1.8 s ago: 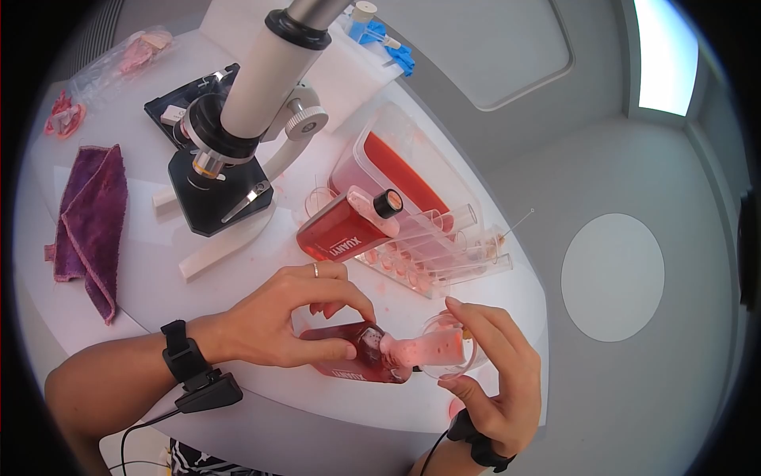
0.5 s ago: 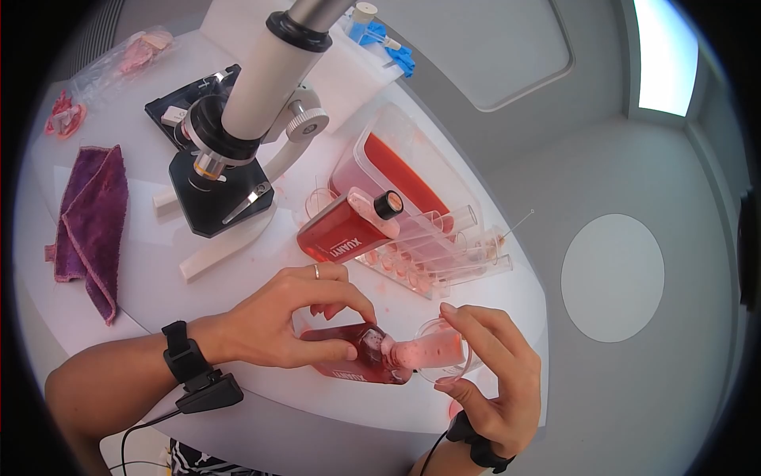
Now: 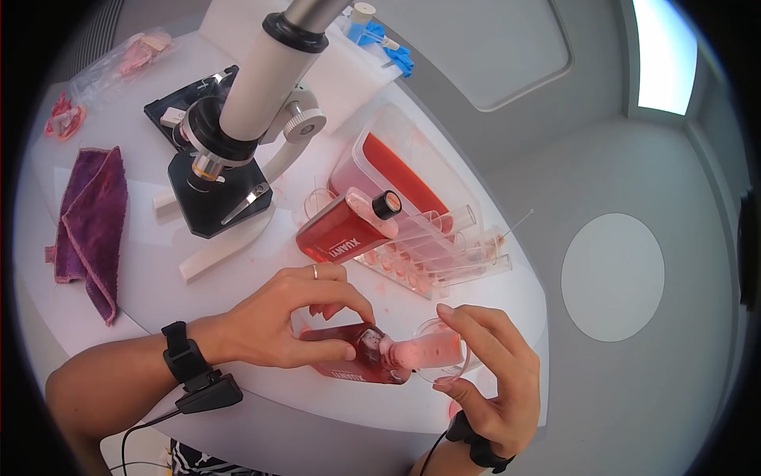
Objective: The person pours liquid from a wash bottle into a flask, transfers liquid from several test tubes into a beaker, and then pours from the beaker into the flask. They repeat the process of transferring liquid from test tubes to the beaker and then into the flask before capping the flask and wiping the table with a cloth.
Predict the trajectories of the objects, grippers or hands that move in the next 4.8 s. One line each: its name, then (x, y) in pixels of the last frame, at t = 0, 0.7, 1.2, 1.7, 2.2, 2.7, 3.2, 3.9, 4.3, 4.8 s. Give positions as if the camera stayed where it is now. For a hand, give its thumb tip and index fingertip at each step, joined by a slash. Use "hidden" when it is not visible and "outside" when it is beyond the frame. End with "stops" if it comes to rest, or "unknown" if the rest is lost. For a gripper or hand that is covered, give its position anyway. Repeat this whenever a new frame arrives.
small clear glass beaker: hidden (435, 350) (475, 343) (495, 308) (521, 287) (548, 296) (500, 375) (417, 329) stops
black flask cap with pink top: (419, 366) (419, 366) (419, 366) (419, 366) (419, 366) (419, 366) (419, 366) (419, 366) (419, 366) (430, 379)
left hand: (349, 359)/(366, 324) (350, 360)/(365, 323) (349, 350)/(361, 322) (346, 320)/(356, 304) (342, 309)/(352, 306) (340, 311)/(350, 308) (344, 308)/(352, 308) (336, 308)/(349, 296) (328, 378)/(329, 311) (375, 383)/(353, 313)

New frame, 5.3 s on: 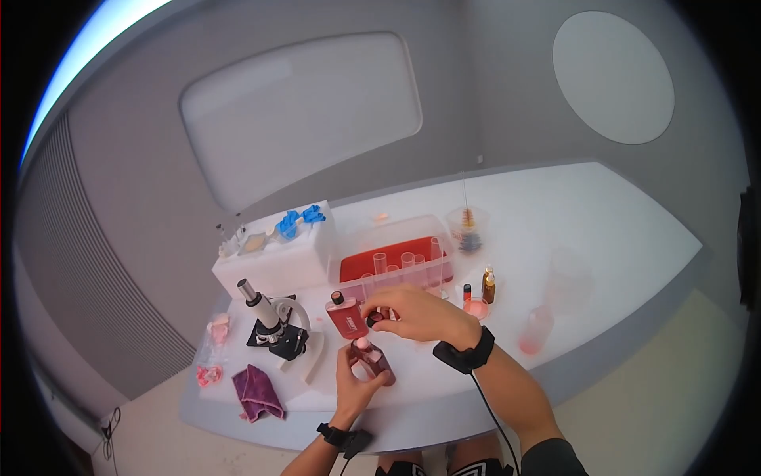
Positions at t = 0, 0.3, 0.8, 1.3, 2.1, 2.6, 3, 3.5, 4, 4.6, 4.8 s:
black flask cap with pink top: (373, 319) (362, 326) (357, 333) (355, 343) (352, 349) (351, 346) (350, 346) (347, 346) (353, 347) stops
left hand: (386, 374)/(359, 344) (377, 382)/(365, 343) (368, 388)/(368, 344) stops
right hand: (380, 326)/(372, 315) (369, 332)/(358, 324) (370, 337)/(354, 330) (370, 343)/(357, 338) (366, 353)/(349, 344) (355, 354)/(350, 341) (352, 350)/(353, 340) (347, 357)/(344, 343) (359, 351)/(358, 337) (358, 360)/(351, 345) (359, 360)/(353, 345)

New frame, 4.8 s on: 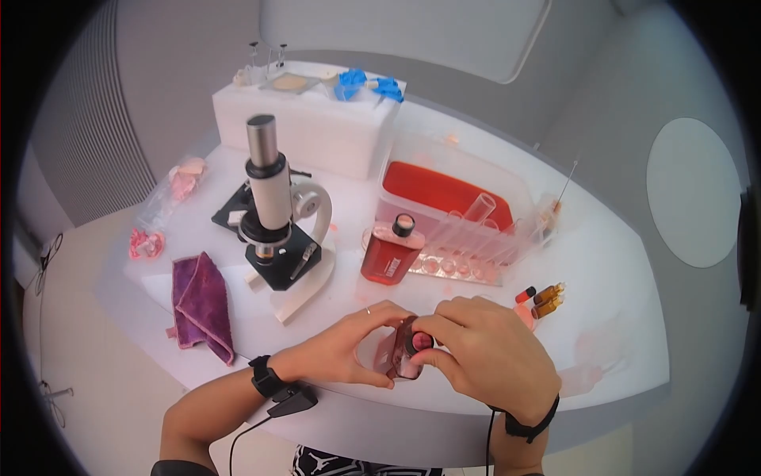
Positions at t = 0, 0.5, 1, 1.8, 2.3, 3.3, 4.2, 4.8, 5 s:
flat flask of dark red liquid: (405, 351) (401, 331) (431, 292) (438, 283) stops
black flask cap with pink top: (422, 340) (432, 304) (456, 262) stops
purple cloth: (201, 305) (201, 305) (210, 306) (200, 312) (380, 364) (414, 340) (424, 349) (336, 322) (463, 365)
left hand: (388, 384)/(417, 323) (368, 353)/(385, 297) (196, 321)/(191, 292) (169, 315)/(165, 306) (378, 377)/(377, 361) (214, 375)/(216, 367) (208, 383)/(213, 377) stops
right hand: (420, 362)/(422, 335) (421, 322)/(431, 300) (444, 274)/(466, 268) (499, 316)/(511, 277) (513, 425)/(519, 397) (423, 373)/(426, 359) (434, 385)/(434, 369) (355, 362)/(351, 342) (471, 392)/(477, 377)

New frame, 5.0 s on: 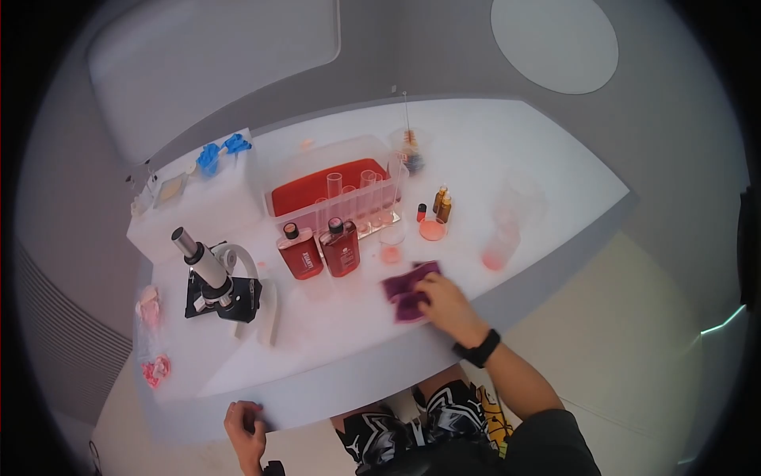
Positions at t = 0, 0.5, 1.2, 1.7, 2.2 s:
purple cloth: (411, 292) (306, 333) (333, 330) (425, 292) (246, 389)
left hand: (255, 424)/(255, 414) (253, 417)/(254, 409) (251, 410)/(253, 407) (254, 408)/(255, 408) (244, 426)/(238, 412)
right hand: (422, 303)/(417, 291) (319, 345)/(308, 335) (339, 339)/(331, 332) (421, 308)/(416, 296) (254, 394)/(255, 377)

